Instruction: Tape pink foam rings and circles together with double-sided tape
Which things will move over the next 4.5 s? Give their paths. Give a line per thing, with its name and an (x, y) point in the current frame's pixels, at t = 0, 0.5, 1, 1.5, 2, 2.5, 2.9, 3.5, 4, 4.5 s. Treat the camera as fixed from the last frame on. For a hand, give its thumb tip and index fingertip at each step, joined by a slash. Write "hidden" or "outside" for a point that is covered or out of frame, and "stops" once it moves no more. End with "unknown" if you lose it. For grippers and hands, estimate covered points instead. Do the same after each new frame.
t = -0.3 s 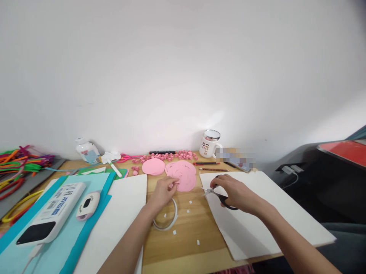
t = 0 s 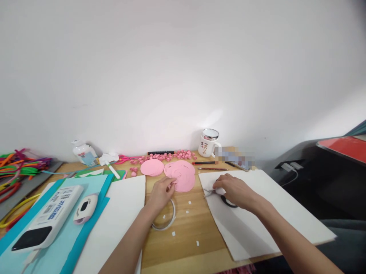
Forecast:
small pink foam piece: (174, 182) (169, 177) (168, 175) (173, 177) (176, 178) stops
left hand: (174, 185)/(179, 180) (168, 181)/(172, 176) (167, 179)/(170, 173) (173, 179)/(176, 174) (176, 178)/(178, 175) (179, 180)/(181, 177) stops
right hand: (228, 192)/(214, 190) (213, 189)/(210, 192) (211, 187)/(210, 192) (209, 182)/(211, 187) (179, 177)/(181, 182) (181, 180)/(182, 184) (182, 182)/(182, 185) (182, 180)/(185, 178) stops

